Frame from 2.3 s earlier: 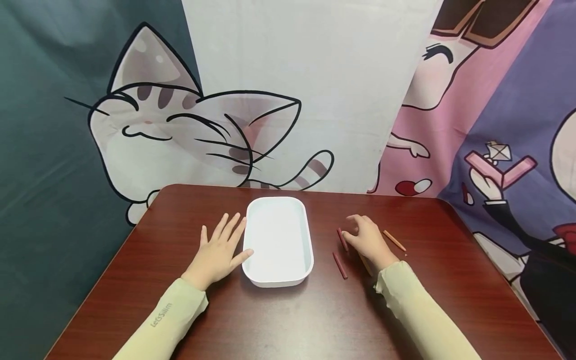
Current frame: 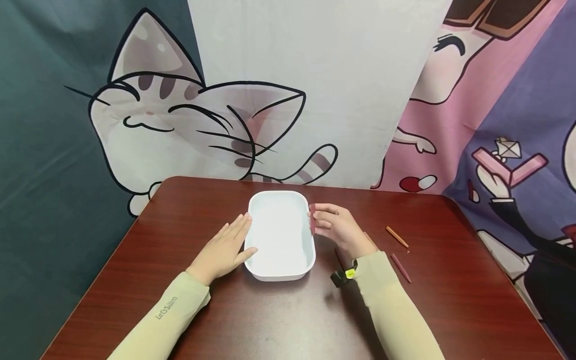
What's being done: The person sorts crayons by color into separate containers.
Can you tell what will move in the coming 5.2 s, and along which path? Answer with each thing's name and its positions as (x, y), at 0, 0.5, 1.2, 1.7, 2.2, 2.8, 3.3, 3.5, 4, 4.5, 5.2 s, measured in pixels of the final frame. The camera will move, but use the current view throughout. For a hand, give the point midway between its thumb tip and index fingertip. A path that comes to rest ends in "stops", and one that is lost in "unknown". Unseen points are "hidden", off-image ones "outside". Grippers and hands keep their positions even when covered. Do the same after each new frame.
dark red crayon: (312, 219) (282, 213) (258, 230) stops
dark red crayon: (340, 260) (340, 260) (340, 260) (340, 260) (340, 260) (340, 260) (340, 260) (339, 260) (339, 256) (339, 256) (336, 246)
right hand: (311, 211) (281, 206) (266, 219) (269, 213) (293, 213) (326, 234) (340, 249) (340, 254) (340, 261) (341, 261) (335, 246)

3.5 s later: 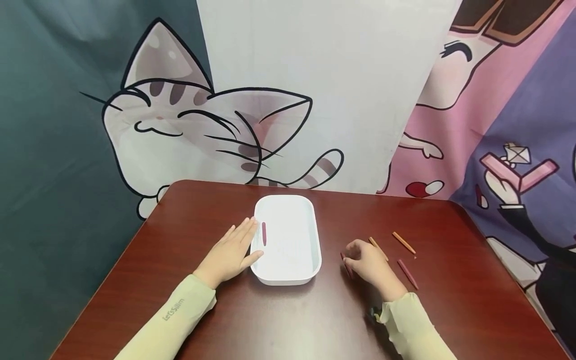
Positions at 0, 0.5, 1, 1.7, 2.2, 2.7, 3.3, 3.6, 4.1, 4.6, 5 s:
dark red crayon: (346, 264) (345, 260) (345, 260) (342, 250) (331, 236) (314, 221) (292, 208) (282, 211) (275, 223) (268, 230) (268, 230)
right hand: (347, 258) (346, 265) (347, 265) (341, 250) (331, 231) (313, 216) (291, 203) (280, 209) (272, 222) (271, 226) (270, 218)

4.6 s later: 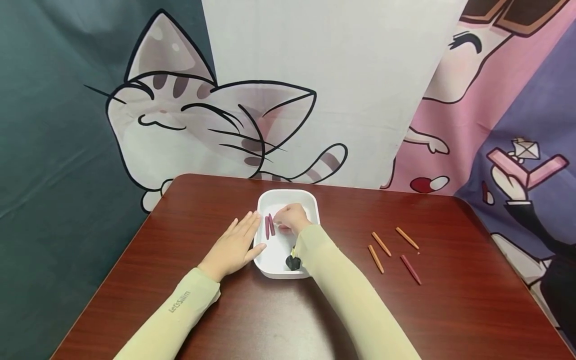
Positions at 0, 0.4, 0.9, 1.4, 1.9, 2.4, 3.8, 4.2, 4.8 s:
orange crayon: (376, 259) (376, 259) (376, 259) (376, 259) hidden hidden (370, 249) (367, 247) (351, 240)
right hand: (274, 221) (273, 213) (283, 204) (305, 225) (331, 241) (359, 247) (373, 255) (368, 251) (351, 232)

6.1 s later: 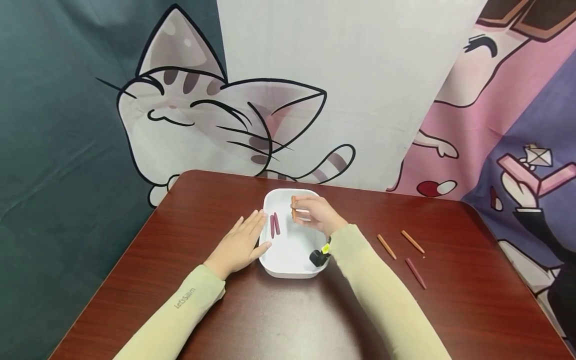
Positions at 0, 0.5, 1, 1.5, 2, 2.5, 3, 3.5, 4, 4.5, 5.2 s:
orange crayon: (293, 209) (286, 219) (283, 224) stops
orange crayon: (386, 247) (386, 247) (386, 247) (386, 247) (386, 247) (384, 243) (382, 240) (381, 238) (381, 238) (380, 237) (368, 236)
right hand: (290, 204) (283, 215) (285, 212) (292, 210) (329, 220) (365, 229) (380, 236) (384, 246) (382, 243) (380, 240) (366, 228)

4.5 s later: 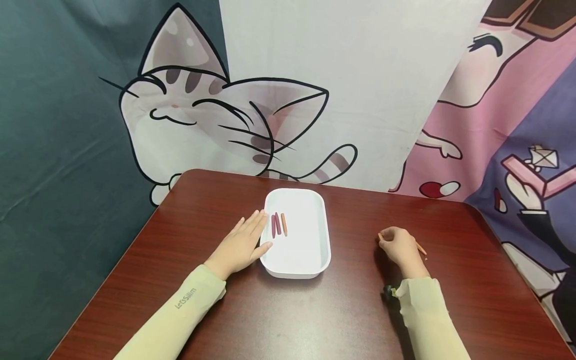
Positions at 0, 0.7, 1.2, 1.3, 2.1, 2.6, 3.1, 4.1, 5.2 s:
orange crayon: (382, 238) (369, 237) (354, 225) (351, 221) (309, 206) (294, 213) (287, 224) stops
right hand: (381, 241) (367, 229) (356, 216) (351, 212) (308, 197) (291, 207) (290, 215) (329, 215) (409, 235)

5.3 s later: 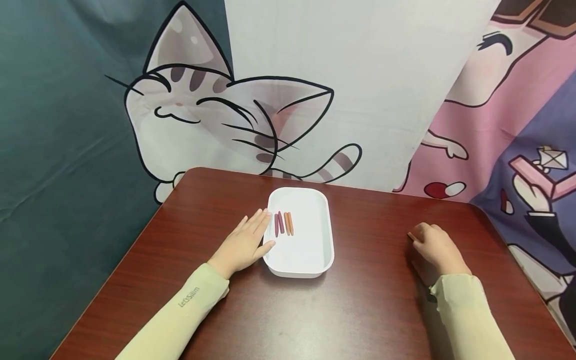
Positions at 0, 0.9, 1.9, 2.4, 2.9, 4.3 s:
orange crayon: (412, 237) (411, 236) (391, 236) (367, 228) (334, 218) (295, 222)
right hand: (416, 239) (416, 240) (391, 229) (367, 220) (334, 210) (295, 219)

